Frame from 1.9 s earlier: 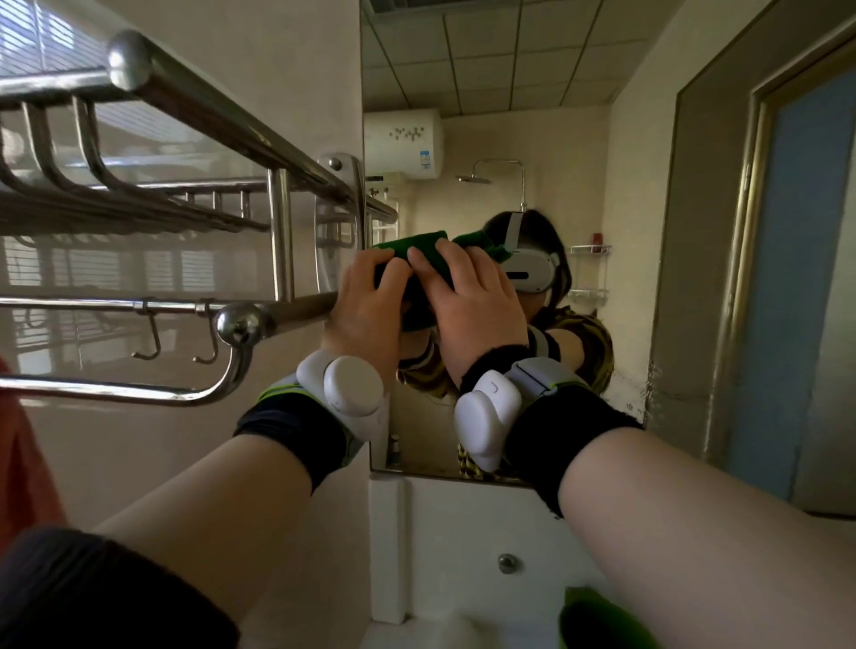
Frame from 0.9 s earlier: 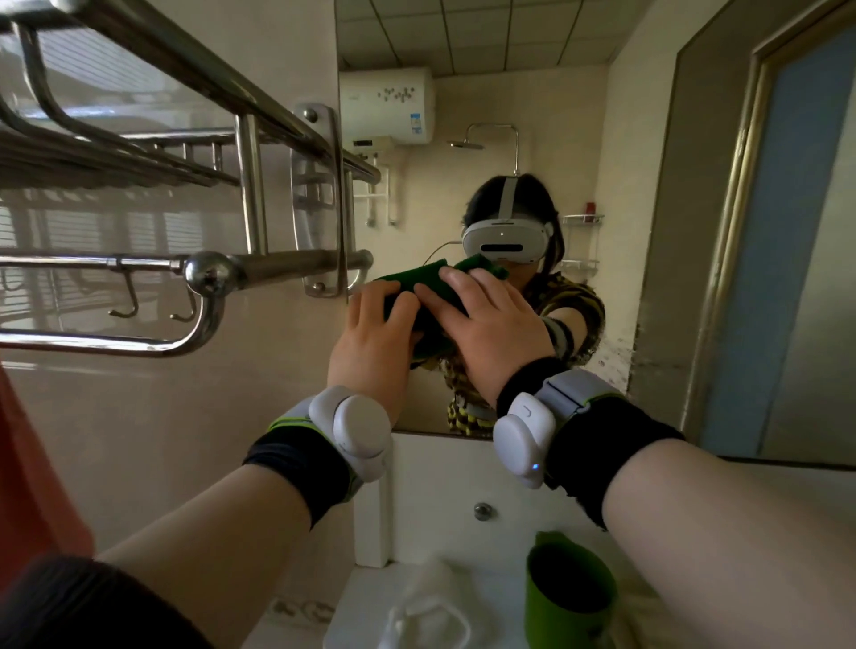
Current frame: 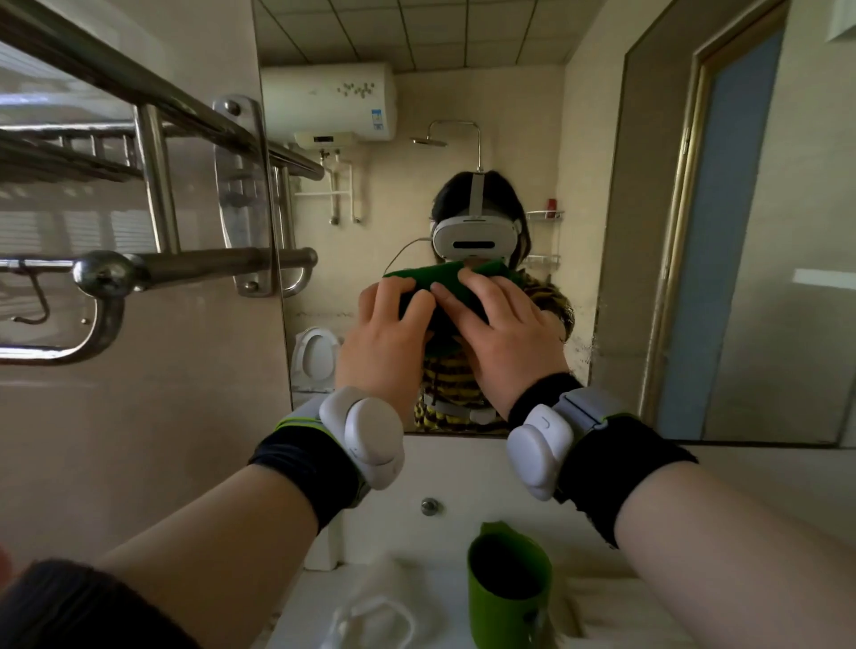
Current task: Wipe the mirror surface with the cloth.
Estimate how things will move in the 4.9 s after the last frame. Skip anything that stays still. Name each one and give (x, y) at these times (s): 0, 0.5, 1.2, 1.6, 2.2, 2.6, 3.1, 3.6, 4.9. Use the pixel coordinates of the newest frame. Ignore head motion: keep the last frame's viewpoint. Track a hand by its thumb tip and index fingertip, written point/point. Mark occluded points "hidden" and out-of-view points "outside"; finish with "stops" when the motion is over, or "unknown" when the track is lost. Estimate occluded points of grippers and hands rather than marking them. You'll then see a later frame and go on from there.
dark green cloth: (439, 294) (511, 275) (553, 281) (577, 285) (620, 272) (636, 293) (687, 266) (710, 297) (793, 304)
left hand: (419, 342)/(423, 313) (485, 312)/(495, 275) (521, 322)/(530, 290) (537, 329)/(547, 298) (583, 311)/(591, 283) (598, 338)/(607, 309) (639, 312)/(657, 276) (667, 340)/(681, 309) (765, 340)/(773, 305)
right hand: (470, 333)/(446, 285) (537, 315)/(517, 254) (556, 320)/(552, 265) (577, 326)/(569, 268) (617, 317)/(621, 256) (641, 336)/(644, 280) (689, 310)/(689, 243) (707, 341)/(715, 281) (784, 348)/(795, 286)

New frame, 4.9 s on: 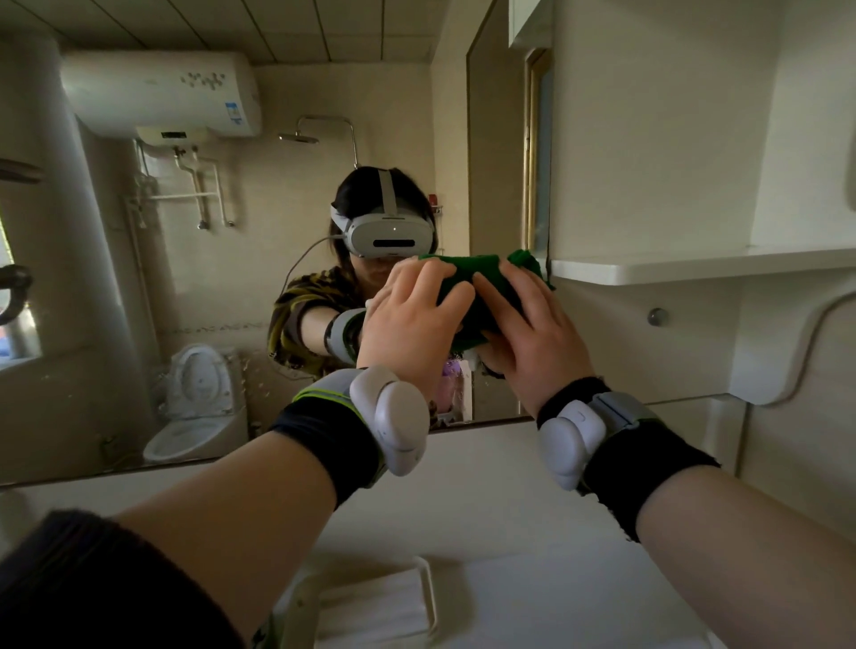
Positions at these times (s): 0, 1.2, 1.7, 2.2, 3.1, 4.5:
dark green cloth: (479, 292) (468, 325) (439, 316) (415, 343) (385, 322) (278, 338)
left hand: (452, 329)/(458, 295) (425, 365)/(440, 337) (398, 355)/(405, 324) (379, 387)/(386, 354) (349, 360)/(354, 325) (243, 377)/(244, 347)
right hand: (488, 333)/(482, 275) (472, 363)/(472, 310) (452, 354)/(437, 299) (430, 387)/(416, 327) (402, 368)/(385, 305) (313, 381)/(279, 323)

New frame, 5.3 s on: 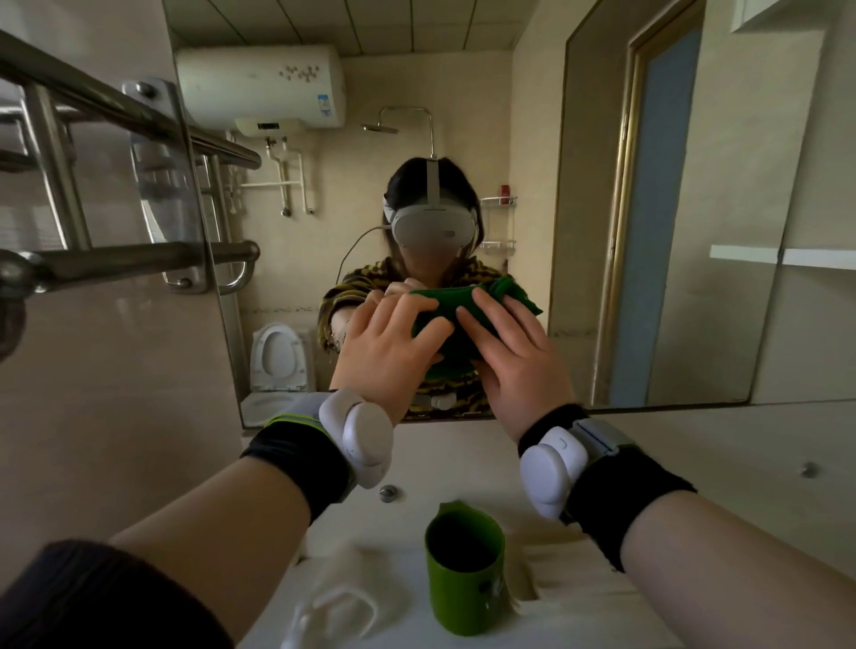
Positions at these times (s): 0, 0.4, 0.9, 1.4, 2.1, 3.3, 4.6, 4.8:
dark green cloth: (455, 318) (423, 301) (394, 326) (385, 331) (341, 321) (283, 359) (378, 376) (390, 385)
left hand: (428, 354)/(434, 330) (393, 335)/(400, 302) (368, 367)/(374, 337) (360, 372)/(363, 342) (317, 358)/(318, 330) (260, 396)/(252, 373) (359, 414)/(351, 390) (367, 422)/(363, 398)
right hand: (483, 358)/(463, 308) (451, 328)/(431, 278) (428, 361)/(404, 313) (419, 376)/(392, 320) (378, 350)/(350, 308) (320, 376)/(284, 340) (408, 388)/(379, 365) (419, 395)/(390, 376)

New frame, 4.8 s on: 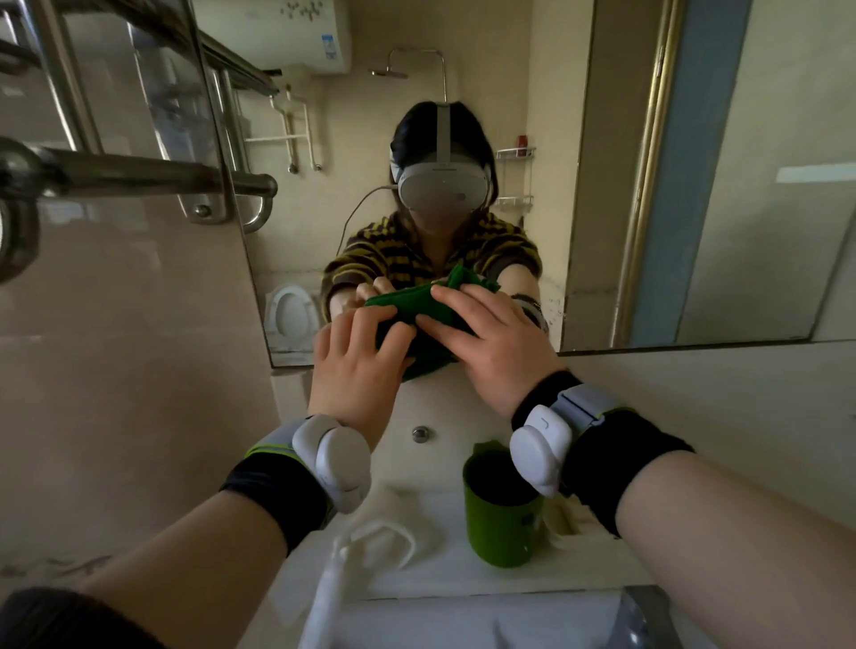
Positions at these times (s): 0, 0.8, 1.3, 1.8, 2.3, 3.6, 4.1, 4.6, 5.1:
dark green cloth: (424, 321) (516, 299) (550, 324) (614, 318) (643, 306) (707, 302) (724, 298) (744, 290) (804, 247)
left hand: (399, 361)/(395, 335) (494, 321)/(488, 308) (523, 348)/(525, 334) (581, 341)/(592, 327) (625, 323)/(617, 311) (682, 321)/(686, 311) (708, 314)/(694, 305) (711, 313)/(718, 296) (771, 276)/(786, 246)
right hand: (456, 330)/(424, 311) (551, 317)/(517, 292) (583, 343)/(554, 318) (648, 337)/(621, 308) (680, 330)/(651, 299) (745, 321)/(714, 293) (757, 314)/(729, 287) (776, 311)/(753, 279) (828, 279)/(817, 232)

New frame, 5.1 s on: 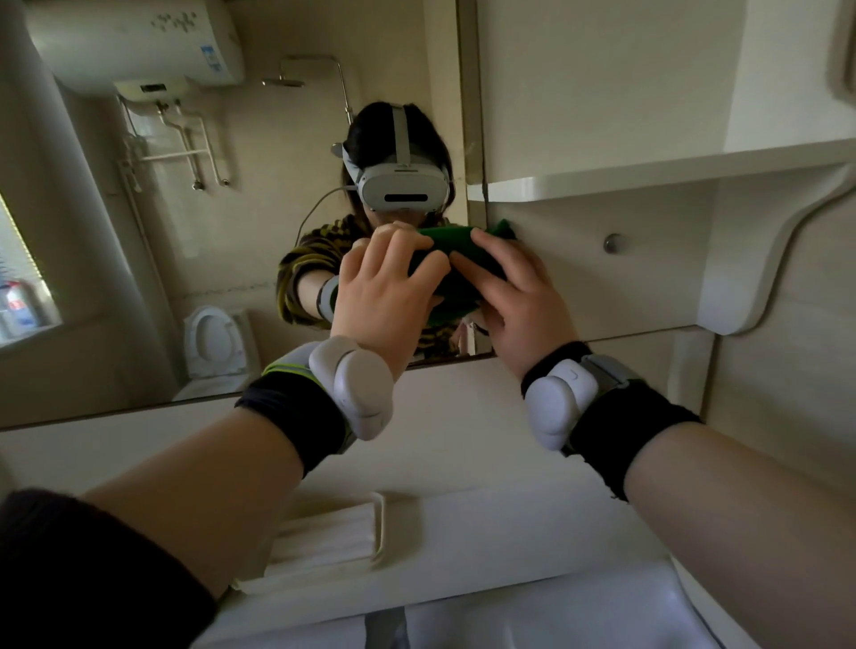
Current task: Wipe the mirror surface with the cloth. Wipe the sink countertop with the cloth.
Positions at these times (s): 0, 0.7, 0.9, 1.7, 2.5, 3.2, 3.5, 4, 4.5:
dark green cloth: (452, 268) (464, 334) (469, 349) (528, 441) (551, 510) (549, 499) (554, 500) (583, 523) (589, 531)
left hand: (428, 298)/(429, 269) (443, 367)/(445, 347) (447, 380)/(452, 362) (506, 449)/(508, 434) (532, 511)/(518, 468) (522, 495)/(503, 464) (513, 497)/(507, 473) (509, 497)/(518, 490) (510, 498)/(517, 487)
right hand: (488, 295)/(460, 253) (500, 354)/(474, 326) (506, 366)/(478, 341) (565, 444)/(533, 425) (536, 511)/(523, 473) (528, 487)/(516, 469) (525, 491)/(521, 476) (535, 526)/(543, 503) (550, 524)/(553, 502)

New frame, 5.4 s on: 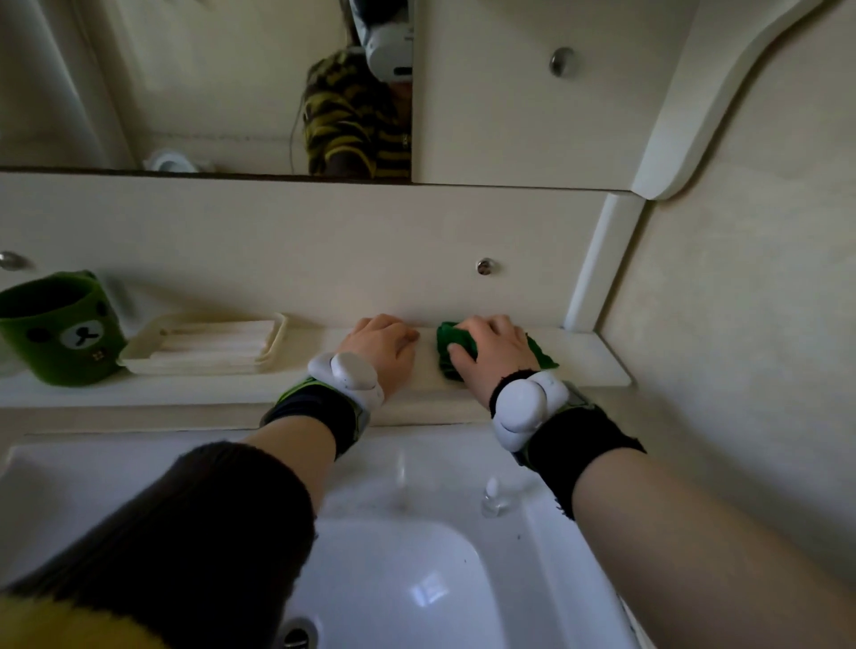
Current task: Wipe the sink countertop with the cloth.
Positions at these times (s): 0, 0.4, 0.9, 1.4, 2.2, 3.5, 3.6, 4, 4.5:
dark green cloth: (486, 351) (503, 374) (501, 348) (503, 350) (515, 351) (537, 360) (536, 351) (537, 342) (557, 372)
right hand: (451, 343)/(458, 330) (465, 364)/(469, 349) (468, 336)/(473, 323) (472, 340)/(478, 328) (484, 339)/(492, 328) (512, 345)/(514, 333) (513, 338)/(517, 329) (515, 331)/(521, 320) (529, 358)/(533, 343)

